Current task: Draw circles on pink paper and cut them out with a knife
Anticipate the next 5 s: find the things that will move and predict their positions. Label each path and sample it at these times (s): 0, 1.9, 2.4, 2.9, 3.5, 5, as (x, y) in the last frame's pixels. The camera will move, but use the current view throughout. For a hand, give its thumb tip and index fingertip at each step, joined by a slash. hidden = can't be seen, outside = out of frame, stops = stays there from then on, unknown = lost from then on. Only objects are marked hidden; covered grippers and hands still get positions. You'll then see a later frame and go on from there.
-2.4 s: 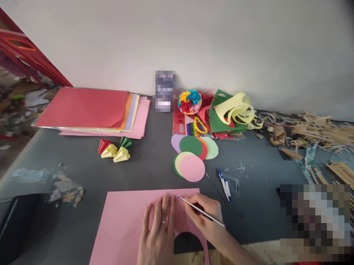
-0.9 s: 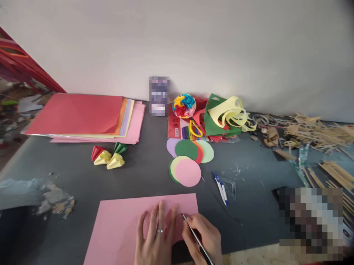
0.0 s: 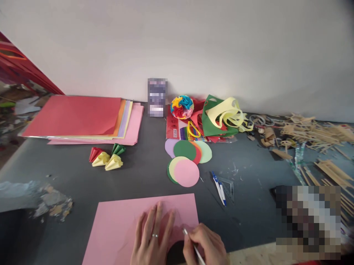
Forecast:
pink paper sheet: (136, 234) (148, 236) (161, 227) (165, 223) (170, 229) (171, 226)
silver utility knife: (195, 248) (185, 221) (185, 245) (206, 250) (179, 195) (182, 202)
left hand: (173, 236)/(173, 214) (152, 240)/(163, 219) (154, 243)/(158, 221) (164, 238)/(164, 213) (160, 236)/(166, 215) (155, 231)/(168, 208)
right hand: (191, 235)/(188, 236) (177, 199)/(167, 195) (182, 250)/(171, 230) (201, 239)/(192, 216) (165, 193)/(159, 195) (168, 196)/(168, 203)

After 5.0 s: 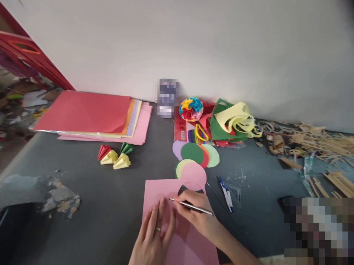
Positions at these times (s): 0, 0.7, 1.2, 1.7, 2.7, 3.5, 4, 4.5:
pink paper sheet: (178, 230) (176, 231) (176, 232) (176, 233) (178, 233) (173, 241) (173, 232) (174, 217)
silver utility knife: (191, 207) (198, 220) (203, 233) (202, 242) (206, 225) (200, 237) (175, 207) (195, 214)
left hand: (161, 234)/(175, 212) (160, 234)/(176, 209) (162, 235)/(175, 208) (162, 230)/(176, 208) (166, 247)/(177, 224) (160, 254)/(167, 230) unknown
right hand: (177, 200)/(176, 207) (184, 209)/(181, 215) (187, 218)/(184, 224) (188, 226)/(183, 228) (196, 212)/(196, 202) (199, 223)/(186, 230) (171, 193)/(162, 200) (174, 215)/(168, 214)

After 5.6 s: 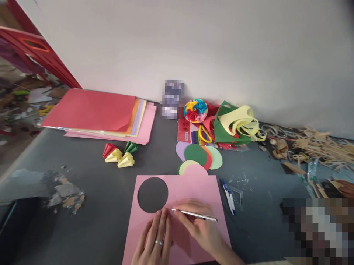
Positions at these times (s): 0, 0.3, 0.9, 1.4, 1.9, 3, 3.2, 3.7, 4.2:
pink paper sheet: (177, 217) (177, 217) (177, 217) (177, 217) (178, 218) (179, 217) (178, 218) (177, 224) (163, 229)
silver utility knife: (195, 215) (195, 217) (202, 229) (206, 244) (202, 250) (192, 252) (211, 264) (219, 250) (204, 243)
left hand: (165, 235)/(170, 218) (165, 235)/(170, 218) (159, 240)/(172, 217) (162, 241)/(175, 220) (168, 242)/(179, 220) (175, 242)/(182, 221) (169, 245)/(181, 225) (163, 252)/(180, 234) outside/(175, 242)
right hand: (178, 209)/(172, 211) (179, 211)/(170, 212) (187, 217)/(178, 218) (189, 227)/(181, 226) (190, 232)/(184, 234) (188, 255)/(182, 255) (204, 241)/(199, 228) (207, 219)/(214, 227) (198, 216)/(197, 227)

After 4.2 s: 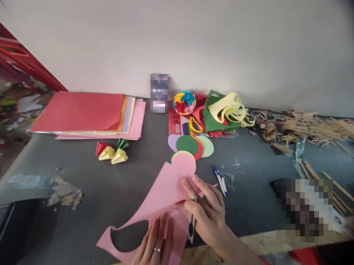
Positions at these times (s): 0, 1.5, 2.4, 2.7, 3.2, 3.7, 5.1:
pink paper sheet: (158, 213) (150, 209) stops
silver utility knife: (192, 219) (194, 211) (194, 213) (198, 219) (203, 228) (196, 239) (194, 237)
left hand: (161, 247)/(171, 225) (154, 235)/(170, 208) (155, 232)/(171, 207) (153, 232)/(169, 208) (156, 231)/(173, 208) (160, 231)/(176, 209) (161, 223)/(167, 203)
right hand: (187, 197)/(187, 207) (175, 205)/(173, 201) (178, 205)/(173, 205) (181, 210)/(177, 209) (185, 214)/(184, 217) (186, 223)/(187, 231) (190, 225)/(180, 209)

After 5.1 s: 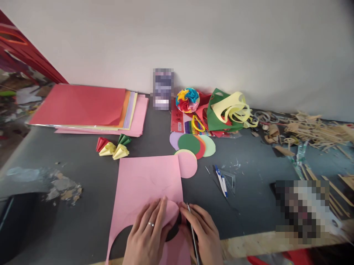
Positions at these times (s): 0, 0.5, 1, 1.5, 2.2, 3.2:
pink paper sheet: (148, 206) (147, 205) (146, 207) (144, 214) (138, 223) (144, 223)
silver utility knife: (194, 236) (193, 234) (224, 222) (203, 192) hidden (182, 191)
pink paper circle: (165, 216) (167, 219) (192, 199) (189, 166) stops
left hand: (161, 221)/(167, 202) (165, 230)/(167, 204) (160, 226)/(167, 206) (162, 242)/(164, 217) (161, 227)/(162, 204) (160, 227)/(167, 200)
right hand: (189, 224)/(180, 208) (180, 221)/(184, 225) (205, 204)/(211, 207) (195, 182)/(195, 177) unknown

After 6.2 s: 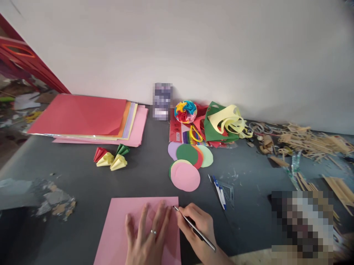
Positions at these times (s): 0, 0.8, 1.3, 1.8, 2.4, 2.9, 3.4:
pink paper sheet: (139, 236) (139, 237) (140, 229) (141, 227) (142, 229) (140, 232) (142, 230)
silver utility knife: (195, 229) (191, 242) (193, 244) (188, 227) (190, 228) (191, 229) (188, 220)
left hand: (167, 243)/(170, 212) (173, 244)/(173, 213) (168, 241)/(170, 215) (170, 240)/(172, 217) (173, 242)/(172, 215) (170, 242)/(171, 217) (158, 242)/(166, 220)
right hand: (182, 214)/(185, 226) (184, 224)/(181, 234) (189, 229)/(186, 232) (182, 216)/(177, 212) (179, 218)/(176, 211) (177, 211)/(175, 211) (179, 202)/(171, 196)

